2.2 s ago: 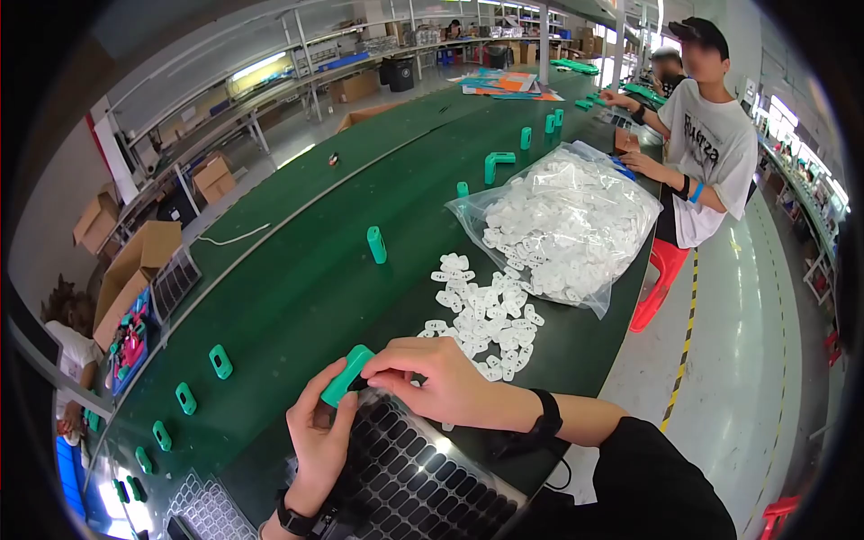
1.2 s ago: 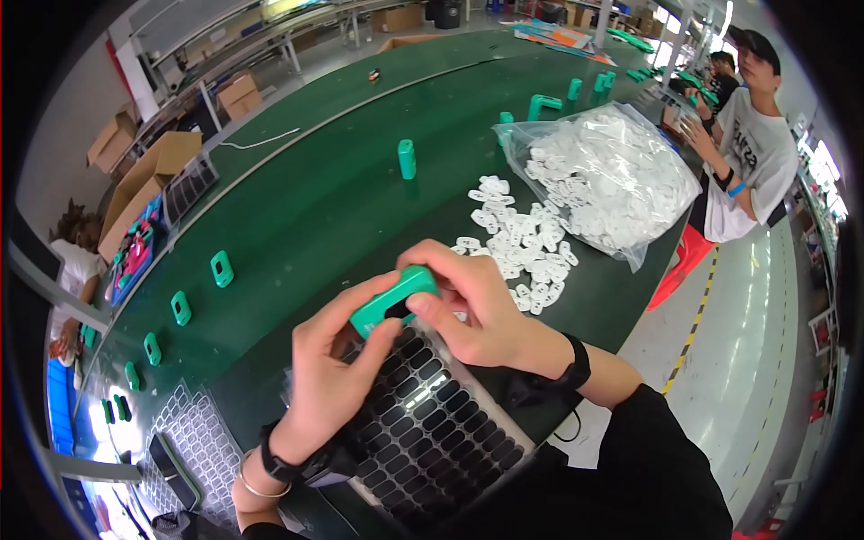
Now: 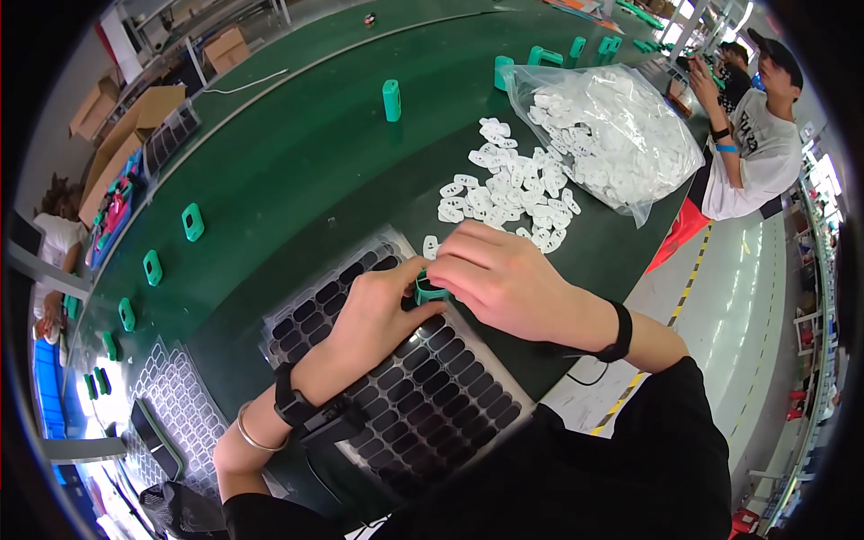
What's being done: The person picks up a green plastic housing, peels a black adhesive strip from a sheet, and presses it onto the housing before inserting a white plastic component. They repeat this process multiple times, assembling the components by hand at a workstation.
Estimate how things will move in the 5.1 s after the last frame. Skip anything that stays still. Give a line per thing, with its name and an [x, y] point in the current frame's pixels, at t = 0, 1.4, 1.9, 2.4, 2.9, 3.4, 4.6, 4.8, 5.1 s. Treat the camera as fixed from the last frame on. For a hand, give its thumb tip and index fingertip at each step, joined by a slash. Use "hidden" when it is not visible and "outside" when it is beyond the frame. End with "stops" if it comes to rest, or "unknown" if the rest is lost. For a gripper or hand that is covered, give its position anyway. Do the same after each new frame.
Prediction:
green plastic housing: [429, 286] [236, 160] [243, 176] stops
green plastic housing: [391, 100] [391, 100] [391, 100] [351, 119] [477, 252] [486, 264] [489, 330] [494, 331] [492, 324]
black adhesive strip: hidden hidden [372, 264] [520, 244] [510, 271] [492, 280] hidden hidden hidden
white oval plastic insert: hidden hidden hidden hidden hidden hidden [525, 173] [526, 200] [493, 319]
left hand: [442, 310]/[434, 273] [232, 164]/[218, 156] [346, 133]/[317, 90] [359, 114]/[353, 98] [474, 293]/[470, 223] [477, 305]/[477, 238] [489, 342]/[498, 313] [495, 347]/[499, 316] [494, 344]/[491, 311]
right hand: [442, 285]/[444, 279] [383, 285]/[376, 267] [390, 282]/[390, 270] [525, 258]/[530, 243] [534, 272]/[532, 256] [515, 278]/[512, 271] [525, 182]/[521, 177] [530, 203]/[532, 201] [510, 320]/[513, 311]

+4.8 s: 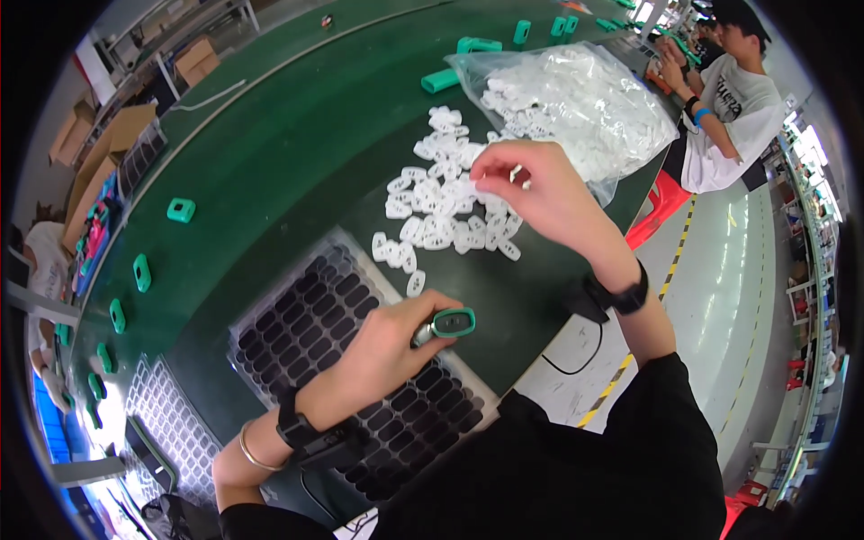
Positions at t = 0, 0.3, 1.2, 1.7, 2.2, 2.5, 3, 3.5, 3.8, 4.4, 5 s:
green plastic housing: [448, 324] [443, 318] [433, 325] [226, 160] [191, 164] stops
green plastic housing: [440, 80] [440, 80] [440, 80] [440, 80] [440, 80] [432, 88] [380, 88] [353, 183] [355, 181] [361, 196] [354, 208]
black adhesive strip: hidden hidden hidden hidden [356, 288] [344, 304] [394, 132] [365, 192] [371, 194] [374, 199] [359, 218]
white oval plastic insert: [478, 185] [445, 312] hidden hidden hidden hidden hidden hidden hidden hidden hidden
left hand: [455, 340]/[456, 308] [454, 337]/[447, 303] [447, 341]/[449, 304] [221, 152]/[223, 149] [338, 107]/[334, 76] [426, 110]/[438, 96] [372, 85]/[383, 66] [360, 222]/[364, 158] [360, 218]/[361, 152] [362, 220]/[363, 169] [361, 228]/[358, 185]
right hand: [481, 188]/[484, 185] [464, 312]/[465, 303] [494, 313]/[455, 314] [359, 289]/[356, 268] [364, 292]/[374, 278] [357, 314]/[356, 296] [406, 137]/[398, 116] [390, 187]/[379, 174] [392, 192]/[384, 178] [394, 201]/[383, 174] [370, 201]/[375, 195]

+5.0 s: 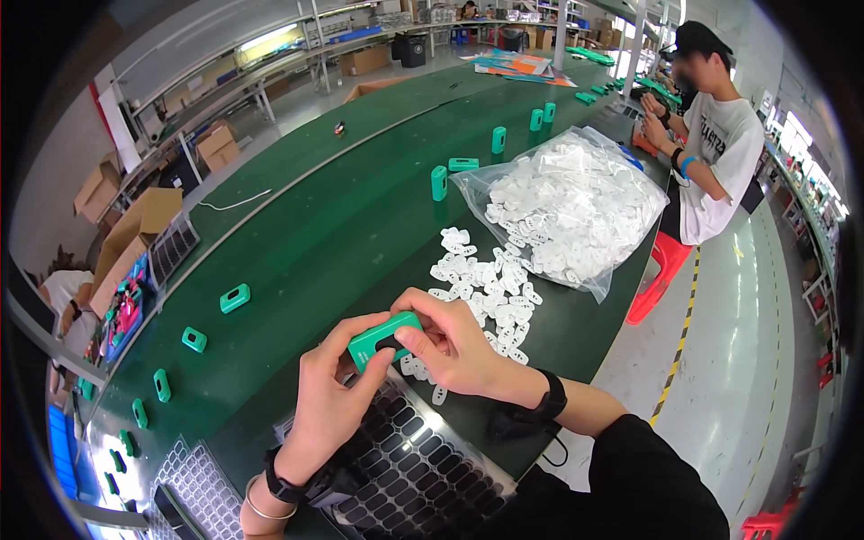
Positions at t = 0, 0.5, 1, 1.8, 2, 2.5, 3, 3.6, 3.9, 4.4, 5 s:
green plastic housing: [385, 339] [377, 331] [378, 345] [467, 413] [466, 410] [467, 403] [469, 412] [477, 409] [260, 304] [261, 296] [261, 296]
black adhesive strip: [389, 346] [371, 335] hidden hidden hidden hidden hidden hidden hidden hidden hidden
black adhesive strip: hidden hidden hidden hidden hidden hidden hidden hidden hidden [395, 407] [401, 293]
white oval plastic insert: hidden hidden hidden [465, 266] [479, 314] [471, 400] [468, 412] hidden hidden hidden hidden
left hand: [391, 354]/[386, 318] [370, 337]/[373, 308] [391, 353]/[380, 319] [475, 424]/[484, 397] [476, 424]/[480, 394] [474, 418]/[473, 386] [470, 424]/[471, 399] [459, 413]/[466, 387] [278, 266]/[254, 238] [266, 256]/[248, 221] [382, 215]/[377, 202]
right hand: [396, 331]/[400, 324] [386, 334]/[386, 312] [451, 229]/[443, 213] [474, 270]/[462, 268] [486, 312]/[477, 308] [486, 391]/[482, 384] [499, 423]/[488, 410] [502, 391]/[464, 399] [417, 400]/[411, 388] [407, 412]/[408, 401] [410, 300]/[425, 289]

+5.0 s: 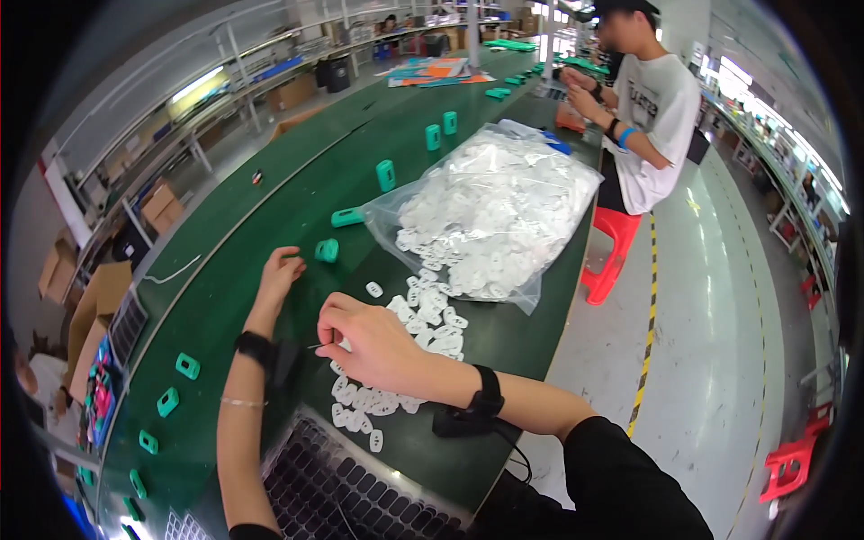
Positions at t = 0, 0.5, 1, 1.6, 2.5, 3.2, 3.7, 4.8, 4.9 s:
green plastic housing: [327, 250] [336, 255] [247, 358] [273, 389] [295, 395] [335, 479] [336, 479] [315, 488] [317, 487]
black adhesive strip: [316, 347] [314, 342] [307, 356] [309, 373] [303, 394] hidden hidden hidden hidden
white oval plastic insert: hidden hidden hidden hidden hidden hidden [351, 349] [331, 469] [333, 469]
left hand: [304, 259]/[299, 247] [333, 271]/[340, 251] [272, 344]/[258, 305] [306, 394]/[295, 343] [292, 401]/[290, 373] [348, 484]/[337, 455] [345, 475]/[340, 449] [358, 474]/[335, 449] [357, 473]/[336, 448]
right hand: [327, 351]/[337, 339] [327, 344]/[336, 331] [317, 354]/[314, 344] [318, 371]/[315, 365] [318, 398]/[306, 376] [360, 358]/[352, 343] [355, 356]/[349, 347] [343, 463]/[339, 459] [348, 462]/[343, 459]

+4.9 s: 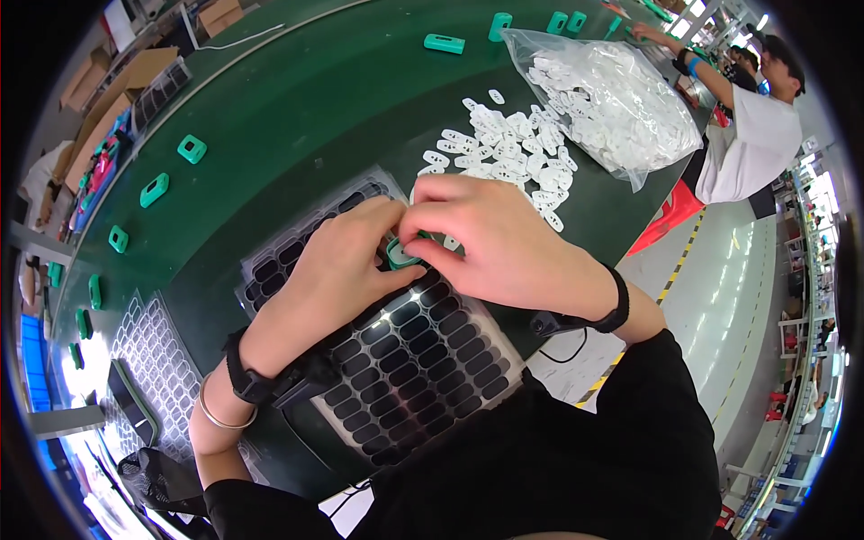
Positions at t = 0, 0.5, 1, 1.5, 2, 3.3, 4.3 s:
green plastic housing: [402, 251] [406, 249] [308, 133] [203, 117] stops
green plastic housing: [444, 43] [444, 43] [444, 43] [444, 43] [416, 52] [416, 102] [449, 124]
black adhesive strip: hidden hidden hidden [406, 268] [390, 274] [438, 111] [446, 138]
left hand: [415, 272]/[403, 233] [416, 275]/[407, 233] [308, 140]/[306, 108] [243, 103]/[219, 76] [415, 73]/[439, 52] [410, 124]/[406, 87] [432, 143]/[434, 102]
right hand: [424, 247]/[422, 240] [461, 253]/[435, 253] [445, 236]/[429, 220] [424, 280]/[414, 252] [406, 279]/[408, 264] [455, 113]/[462, 104] [456, 136]/[453, 113]

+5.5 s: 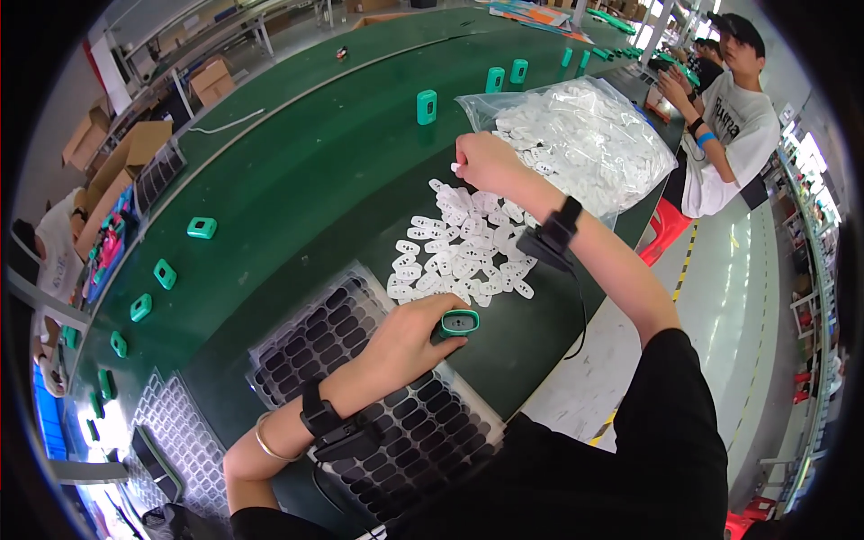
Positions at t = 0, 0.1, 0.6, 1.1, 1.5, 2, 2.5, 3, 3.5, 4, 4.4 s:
green plastic housing: [458, 323] [454, 323] [448, 327] [452, 324] [455, 335] [459, 323] [209, 207] stops
green plastic housing: [427, 107] [427, 107] [427, 107] [427, 107] [427, 107] [427, 107] [427, 107] [427, 107] [427, 107] [427, 107] [388, 124]
black adhesive strip: hidden hidden hidden hidden hidden hidden hidden hidden [397, 359] [556, 235] [616, 288]
white oval plastic insert: [456, 169] [449, 175] [452, 324] [452, 319] hidden hidden hidden hidden hidden hidden hidden
left hand: [462, 342]/[464, 314] [462, 340]/[461, 311] [465, 341]/[462, 311] [460, 339]/[466, 308] [463, 346]/[461, 320] [455, 337]/[455, 311] [204, 197]/[198, 195] [344, 408]/[336, 312] [376, 455]/[354, 360] [368, 274]/[362, 205] [384, 133]/[369, 119]
right hand: [455, 173]/[459, 165] [454, 182]/[457, 172] [477, 320]/[481, 316] [504, 315]/[480, 320] [490, 329]/[467, 324] [487, 322]/[460, 316] [437, 371]/[417, 360] [405, 341]/[394, 321] [408, 361]/[413, 343] [563, 240]/[564, 236] [622, 291]/[623, 280]

